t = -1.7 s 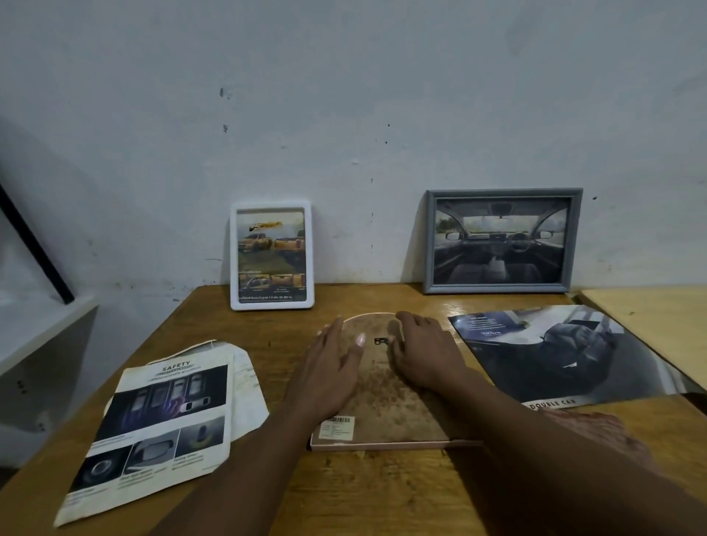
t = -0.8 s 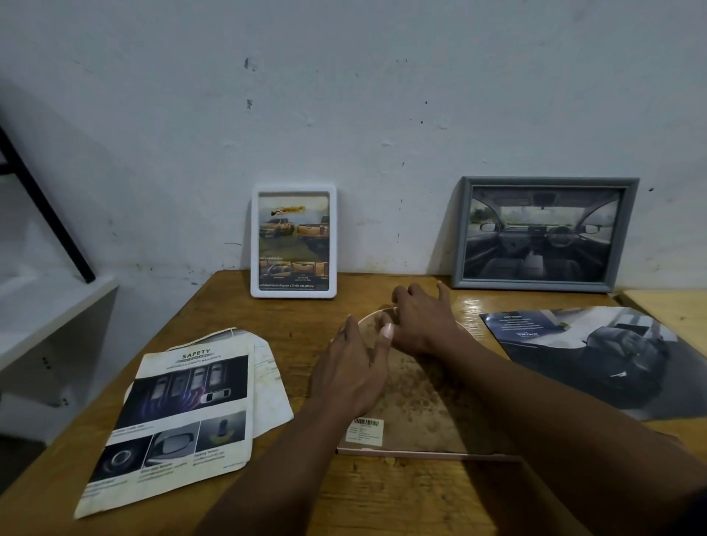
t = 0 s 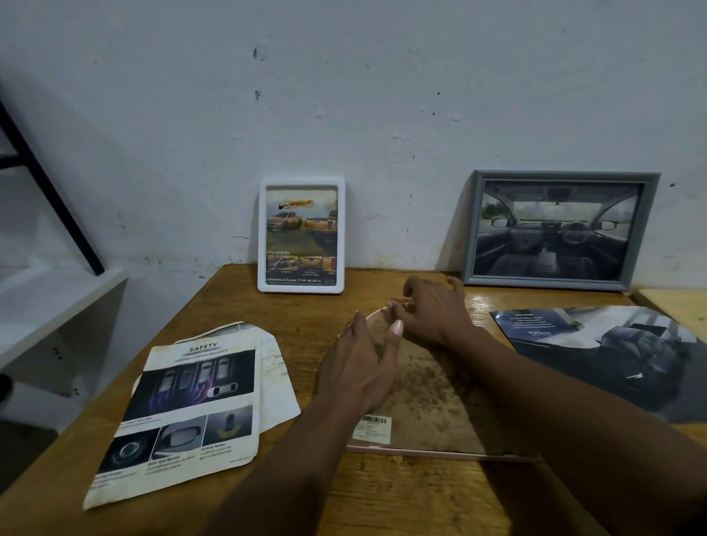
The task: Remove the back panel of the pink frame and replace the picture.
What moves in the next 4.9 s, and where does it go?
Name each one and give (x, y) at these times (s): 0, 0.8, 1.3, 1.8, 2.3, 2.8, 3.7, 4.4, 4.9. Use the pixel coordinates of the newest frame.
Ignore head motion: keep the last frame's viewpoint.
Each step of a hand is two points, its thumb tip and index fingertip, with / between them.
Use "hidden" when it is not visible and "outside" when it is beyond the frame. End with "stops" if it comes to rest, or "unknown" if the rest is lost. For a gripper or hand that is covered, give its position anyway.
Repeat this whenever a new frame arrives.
brown arched back panel: (429, 387) (424, 383) (423, 383) (428, 377) (423, 357) (485, 311) (519, 364) (534, 362) (534, 362)
left hand: (401, 325)/(363, 309) (393, 321)/(363, 308) (388, 317)/(364, 309) (408, 327)/(360, 296) (396, 327)/(361, 292) (431, 287)/(400, 259) (501, 367)/(481, 345) (235, 382)/(227, 357) (238, 381)/(233, 356)
right hand: (388, 297)/(404, 295) (406, 311)/(415, 305) (400, 301)/(416, 304) (393, 289)/(417, 279) (428, 291)/(443, 275) (552, 273)/(535, 252) (559, 351)/(557, 345) (260, 396)/(261, 345) (297, 355)/(275, 313)

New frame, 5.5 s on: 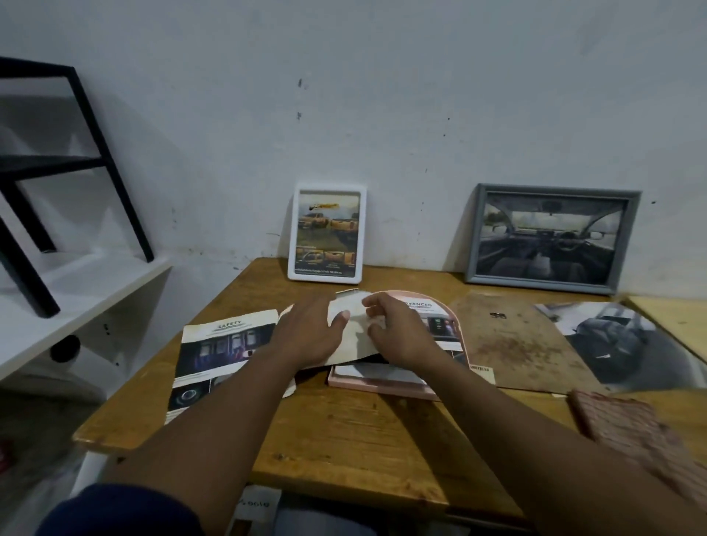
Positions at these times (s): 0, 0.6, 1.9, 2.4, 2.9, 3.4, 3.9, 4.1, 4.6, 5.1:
brown arched back panel: (514, 343) (514, 343) (514, 343) (514, 343) (514, 343) (514, 343) (514, 343) (514, 343) (499, 334) (521, 262)
arched 'Advanced' brochure picture: (433, 337) (411, 331) (649, 331) (652, 338) stops
dark pickup picture with white back: (345, 329) (319, 326) (329, 332) (336, 334) (399, 323) (398, 345) (413, 347) stops
reddish checked cloth: (635, 440) (635, 440) (635, 440) (635, 440) (635, 440) (635, 440) (635, 440) (635, 440) (635, 440) (607, 407)
left hand: (347, 308)/(334, 292) (370, 318)/(359, 302) (570, 337)/(564, 311) (325, 315)/(318, 297) (376, 318)/(372, 301) (376, 333)/(369, 320) (394, 337)/(382, 312) (409, 341)/(391, 311) (397, 345)/(377, 311) (398, 328)/(380, 301)
right hand: (371, 322)/(363, 299) (418, 329)/(430, 291) (603, 332)/(599, 319) (343, 326)/(366, 299) (430, 302)/(429, 285) (417, 345)/(435, 327) (449, 322)/(468, 306) (510, 345)/(567, 323) (490, 344)/(563, 313) (532, 268)/(593, 262)

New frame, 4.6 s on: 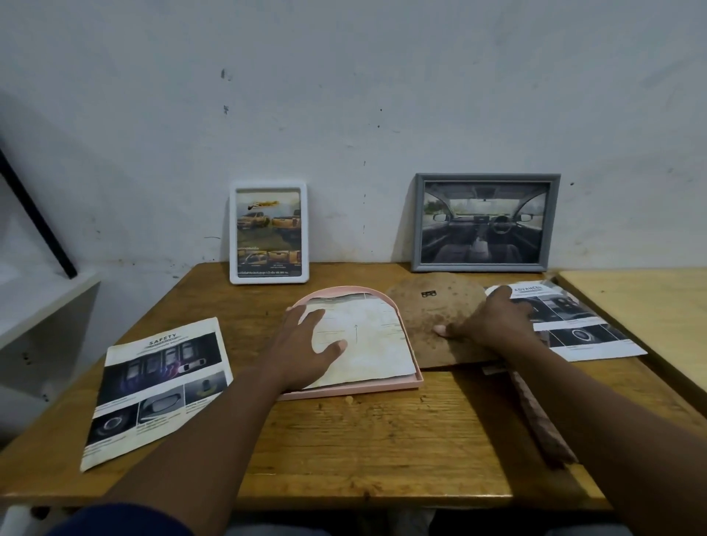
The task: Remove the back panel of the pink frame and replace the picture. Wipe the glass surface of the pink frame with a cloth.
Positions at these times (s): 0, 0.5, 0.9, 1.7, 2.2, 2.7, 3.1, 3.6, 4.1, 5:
brown arched back panel: (444, 318) (452, 247) (366, 333) (339, 343) (336, 339) (334, 338) (334, 338) (338, 337) (405, 283) hidden
pink arched frame: (349, 343) (349, 343) (349, 343) (349, 343) (349, 343) (349, 343) (349, 343) (355, 394) (430, 293) (367, 355)
reddish checked cloth: (544, 420) (529, 378) (511, 356) (501, 358) stops
left hand: (343, 340)/(323, 308) (343, 323)/(325, 297) (340, 317)/(321, 290) (338, 328)/(320, 311) (339, 333)/(326, 306) (341, 331)/(328, 303) (342, 331)/(329, 305) (339, 327)/(327, 307) (376, 260)/(370, 254) (350, 324)/(331, 293)
right hand: (433, 329)/(498, 292) (465, 252)/(519, 242) (397, 335)/(417, 333) (372, 327)/(385, 308) (360, 326)/(367, 310) (354, 320)/(357, 297) (357, 317)/(360, 285) (378, 322)/(396, 307) (424, 191)/(410, 202) (387, 334)/(401, 311)

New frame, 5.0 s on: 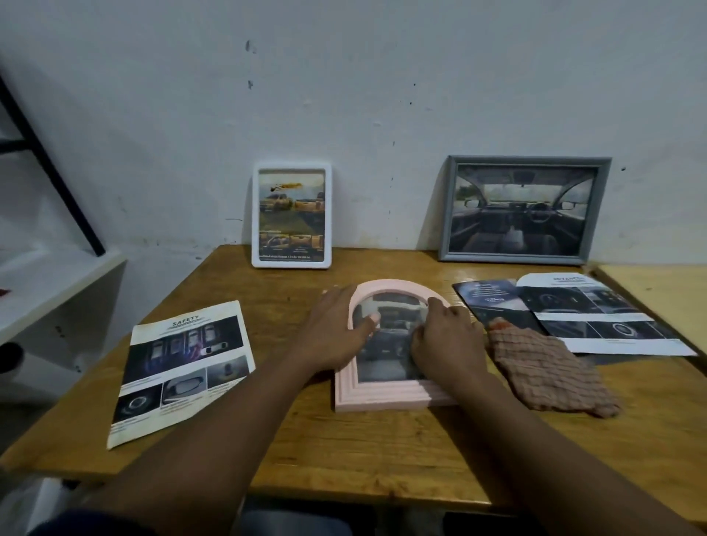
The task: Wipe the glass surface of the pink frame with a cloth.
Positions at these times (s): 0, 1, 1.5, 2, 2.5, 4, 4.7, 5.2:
pink arched frame: (393, 347) (399, 331) stops
dark pickup picture with white back: (390, 339) (397, 325) stops
reddish checked cloth: (549, 371) (429, 280) (362, 291) (363, 308) (396, 327) (453, 351) (395, 390) (377, 313)
left hand: (375, 313)/(355, 280) (364, 301)/(350, 273) (365, 308)/(344, 272) (359, 299)/(332, 271) (358, 303)/(333, 276) (380, 319)/(348, 286) (419, 396)/(401, 323) (370, 299)/(356, 273)
right hand: (414, 325)/(429, 302) (413, 280)/(416, 235) (372, 303)/(365, 286) (353, 324)/(367, 289) (378, 356)/(393, 328) (443, 372)/(446, 330) (425, 329)/(437, 302) (416, 343)/(434, 305)

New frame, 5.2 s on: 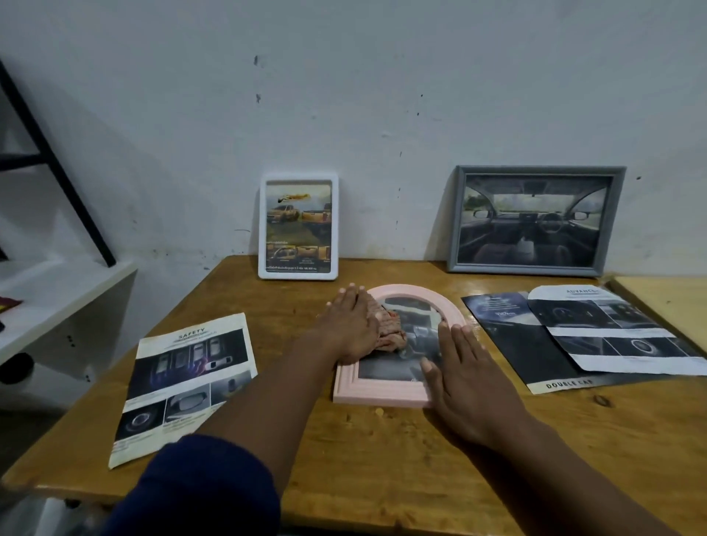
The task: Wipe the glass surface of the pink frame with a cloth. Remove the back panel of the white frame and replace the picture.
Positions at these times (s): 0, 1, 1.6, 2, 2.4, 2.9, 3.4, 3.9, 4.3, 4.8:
pink arched frame: (404, 345) (404, 345) (414, 347) (410, 338) (407, 270) (400, 218) stops
dark pickup picture with white back: (407, 339) (407, 339) (415, 347) (410, 335) (406, 265) (399, 214) stops
reddish checked cloth: (384, 329) (451, 311) (546, 422) stops
white rectangular frame: (298, 225) (298, 225) (298, 225) (298, 225) (298, 225) (298, 225) (298, 225) (300, 226) (315, 252) (420, 277)
yellow trucks 'Double Cab' picture: (298, 225) (298, 225) (298, 225) (298, 225) (298, 225) (298, 225) (298, 225) (299, 224) (312, 249) (420, 277)
left hand: (377, 313)/(363, 285) (382, 321)/(361, 297) (372, 338)/(355, 316) (367, 341)/(354, 311) (375, 300)/(347, 252) (386, 258)/(358, 212) (381, 255)/(357, 206) (288, 248)/(259, 223) (302, 283)/(273, 253) (399, 302)/(386, 271)
right hand: (424, 360)/(443, 320) (464, 321)/(460, 312) (471, 331)/(483, 325) (449, 331)/(462, 320) (443, 284)/(470, 256) (439, 244)/(452, 218) (431, 230)/(440, 213) (325, 249)/(336, 222) (353, 270)/(364, 231) (456, 257)/(464, 231)

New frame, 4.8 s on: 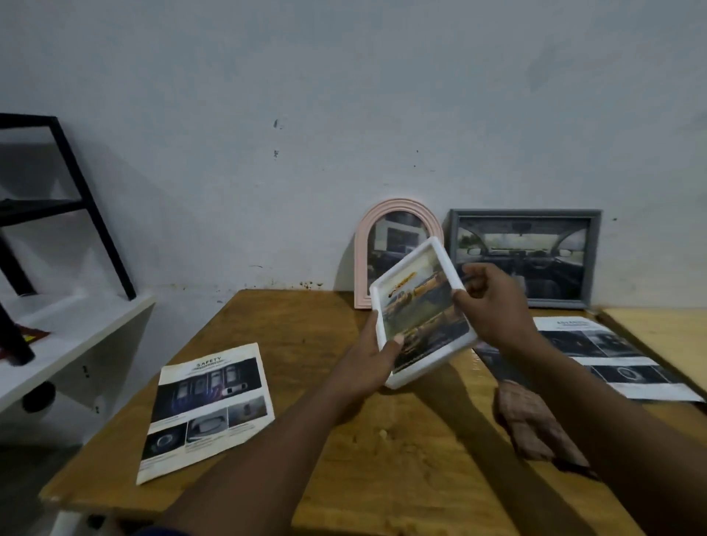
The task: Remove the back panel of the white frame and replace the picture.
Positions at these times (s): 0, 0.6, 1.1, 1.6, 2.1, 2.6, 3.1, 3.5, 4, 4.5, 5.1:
white rectangular frame: (422, 312) (427, 376) (430, 381) (430, 380) (433, 426) (432, 417) (418, 370) (418, 370) (418, 370) (407, 370) (412, 365)
brown rectangular back panel with stand: hidden (427, 373) (430, 378) (430, 380) (429, 372) (423, 355) (482, 304) (516, 342) (510, 348) (519, 350) (519, 350)
yellow trucks 'Double Cab' picture: (422, 312) hidden hidden hidden hidden (446, 363) (446, 363) (446, 363) (446, 363) (393, 367) (399, 358)
left hand: (403, 334)/(391, 306) (393, 300)/(377, 301) (401, 345)/(382, 322) (405, 344)/(372, 319) (404, 340)/(377, 311) (394, 335)/(370, 313) (438, 318)/(407, 284) (506, 370)/(494, 349) (468, 355)/(470, 338) (364, 365)/(358, 337) (368, 364)/(363, 336)
right hand: (453, 293)/(461, 270) (426, 328)/(430, 319) (425, 339)/(442, 323) (413, 326)/(444, 315) (428, 316)/(449, 306) (436, 330)/(440, 305) (502, 291)/(510, 271) (534, 335)/(545, 324) (497, 346)/(496, 333) (391, 362)/(416, 324) (396, 353)/(423, 312)

